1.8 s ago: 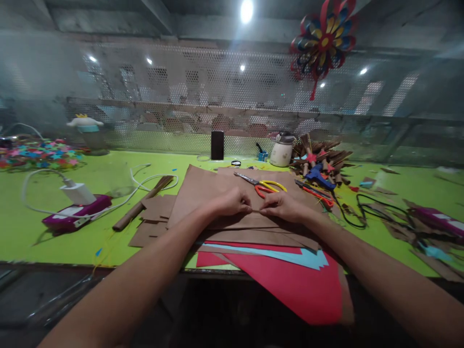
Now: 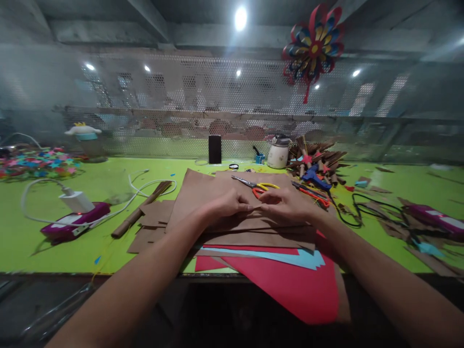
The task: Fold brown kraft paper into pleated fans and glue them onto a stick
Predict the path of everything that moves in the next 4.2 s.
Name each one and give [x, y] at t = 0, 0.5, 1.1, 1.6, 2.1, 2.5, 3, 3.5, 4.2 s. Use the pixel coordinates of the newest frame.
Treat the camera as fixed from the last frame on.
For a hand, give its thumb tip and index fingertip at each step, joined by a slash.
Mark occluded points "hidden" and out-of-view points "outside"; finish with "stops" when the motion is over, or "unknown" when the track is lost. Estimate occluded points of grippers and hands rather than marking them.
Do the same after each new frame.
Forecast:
narrow pleated brown paper strip: [255, 207] [259, 203] [257, 207] [259, 207] [264, 200] [264, 201] [255, 213] stops
left hand: [257, 208]/[245, 216] [260, 205]/[253, 214] [255, 207]/[247, 216] [256, 211]/[248, 216] [254, 205]/[248, 212] [258, 210]/[260, 215] [253, 213]/[252, 215] [251, 212]/[251, 216] [244, 213]/[243, 219]
right hand: [263, 208]/[259, 206] [261, 205]/[264, 210] [264, 206]/[268, 214] [269, 207]/[269, 213] [272, 202]/[261, 194] [267, 204]/[262, 205] [257, 213]/[259, 219] [258, 212]/[256, 217] [269, 214]/[270, 220]

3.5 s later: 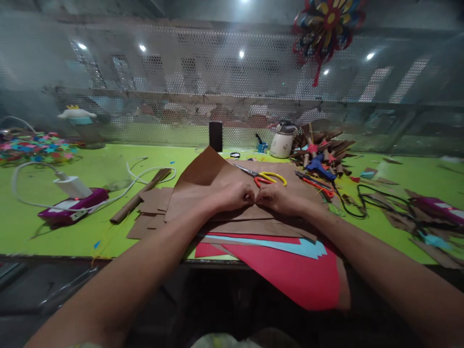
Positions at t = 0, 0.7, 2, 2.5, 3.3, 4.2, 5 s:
narrow pleated brown paper strip: [255, 203] [257, 204] [257, 197] [260, 199] [261, 192] [265, 186] [261, 185]
left hand: [252, 201]/[252, 205] [245, 201]/[244, 208] [260, 200]/[249, 207] [263, 201]/[250, 207] [258, 197]/[247, 203] [261, 192]/[257, 200] [257, 187]/[251, 200]
right hand: [259, 201]/[257, 206] [271, 203]/[270, 209] [267, 197]/[260, 193] [262, 195]/[269, 203] [271, 186]/[279, 193] [272, 178]/[275, 186] [272, 187]/[263, 182]

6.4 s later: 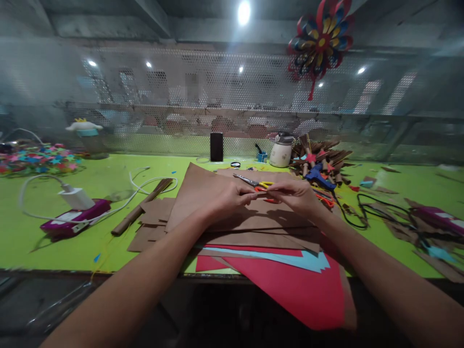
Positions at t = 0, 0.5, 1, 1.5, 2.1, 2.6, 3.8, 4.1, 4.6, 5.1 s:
narrow pleated brown paper strip: [262, 193] [261, 194] [261, 198] [261, 190] [261, 201] [257, 214] stops
left hand: [258, 195]/[256, 206] [256, 196]/[249, 207] [260, 194]/[261, 208] [266, 200]/[265, 204] [262, 198]/[263, 195] [254, 213]/[252, 214] [252, 211]/[249, 217] [253, 213]/[249, 217] [258, 212]/[255, 214] [250, 214]/[247, 215]
right hand: [272, 195]/[266, 190] [271, 202]/[263, 188] [272, 198]/[266, 197] [268, 195]/[264, 194] [264, 209]/[264, 214] [260, 215]/[263, 220] [273, 215]/[272, 220] [273, 218]/[274, 222] [266, 215]/[265, 217] [271, 218]/[270, 220]

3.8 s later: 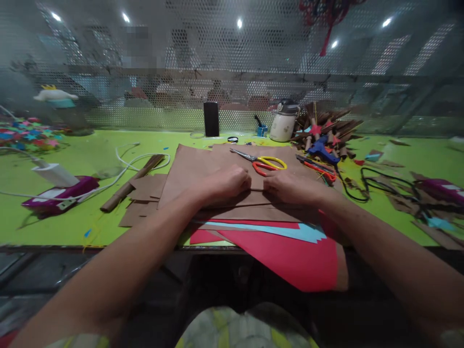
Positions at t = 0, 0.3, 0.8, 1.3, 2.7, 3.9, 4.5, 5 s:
narrow pleated brown paper strip: [257, 190] [257, 190] [255, 188] [253, 189] [259, 182] [262, 168] [261, 169] [258, 174]
left hand: [247, 186]/[244, 192] [248, 188]/[244, 193] [253, 187]/[250, 189] [245, 189]/[242, 191] [258, 188]/[260, 193] [260, 173]/[263, 182] [255, 176]/[258, 178] [261, 176]/[252, 185]
right hand: [269, 190]/[268, 195] [269, 193]/[270, 197] [262, 190]/[261, 192] [267, 193]/[266, 195] [262, 182]/[259, 182] [267, 160]/[266, 165] [269, 158]/[266, 166] [260, 175]/[265, 182]

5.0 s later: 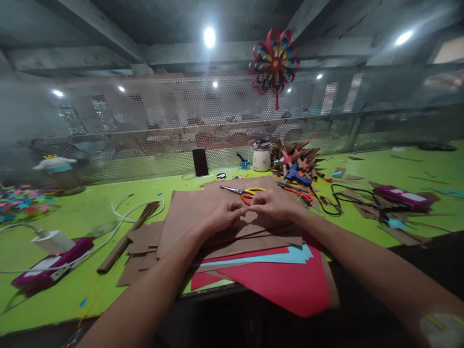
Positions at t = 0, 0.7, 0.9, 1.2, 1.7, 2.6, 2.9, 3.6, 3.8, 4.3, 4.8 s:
narrow pleated brown paper strip: [247, 208] [239, 197] [235, 193] [220, 187] [220, 190] [219, 196] [215, 193] [218, 194] [220, 195] [224, 197] [225, 200]
small brown kraft paper rectangle: hidden hidden hidden [305, 226] [293, 224] [244, 208] [247, 204] [248, 205] [248, 207] [249, 210] [248, 216]
left hand: [249, 209]/[244, 218] [243, 208]/[243, 208] [237, 204]/[241, 203] [225, 195]/[229, 192] unknown
right hand: [248, 209]/[255, 214] [260, 188]/[261, 193] [280, 211]/[279, 211] [306, 236]/[296, 240] [305, 217]/[304, 217] [252, 190]/[249, 195] [249, 194]/[250, 195] [250, 191]/[252, 195] [249, 194]/[251, 197] [249, 199]/[249, 195] [248, 203]/[246, 200]

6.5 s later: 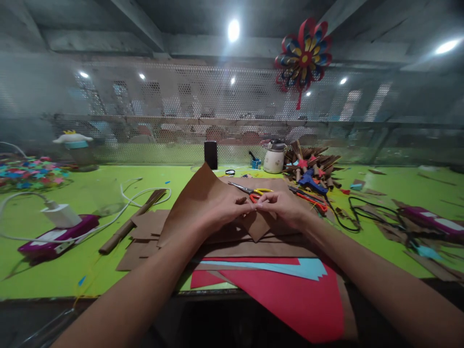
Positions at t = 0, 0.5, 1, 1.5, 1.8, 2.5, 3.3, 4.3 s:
small brown kraft paper rectangle: [257, 223] [258, 223] [259, 220] [260, 222] [260, 223] [260, 227] [257, 225] [266, 214]
right hand: [258, 206]/[259, 208] [257, 206]/[260, 207] [264, 188]/[262, 196] [258, 203]/[260, 205] [257, 204]/[259, 206] [258, 206]/[259, 209] [257, 200]/[255, 205] [265, 193]/[269, 199]

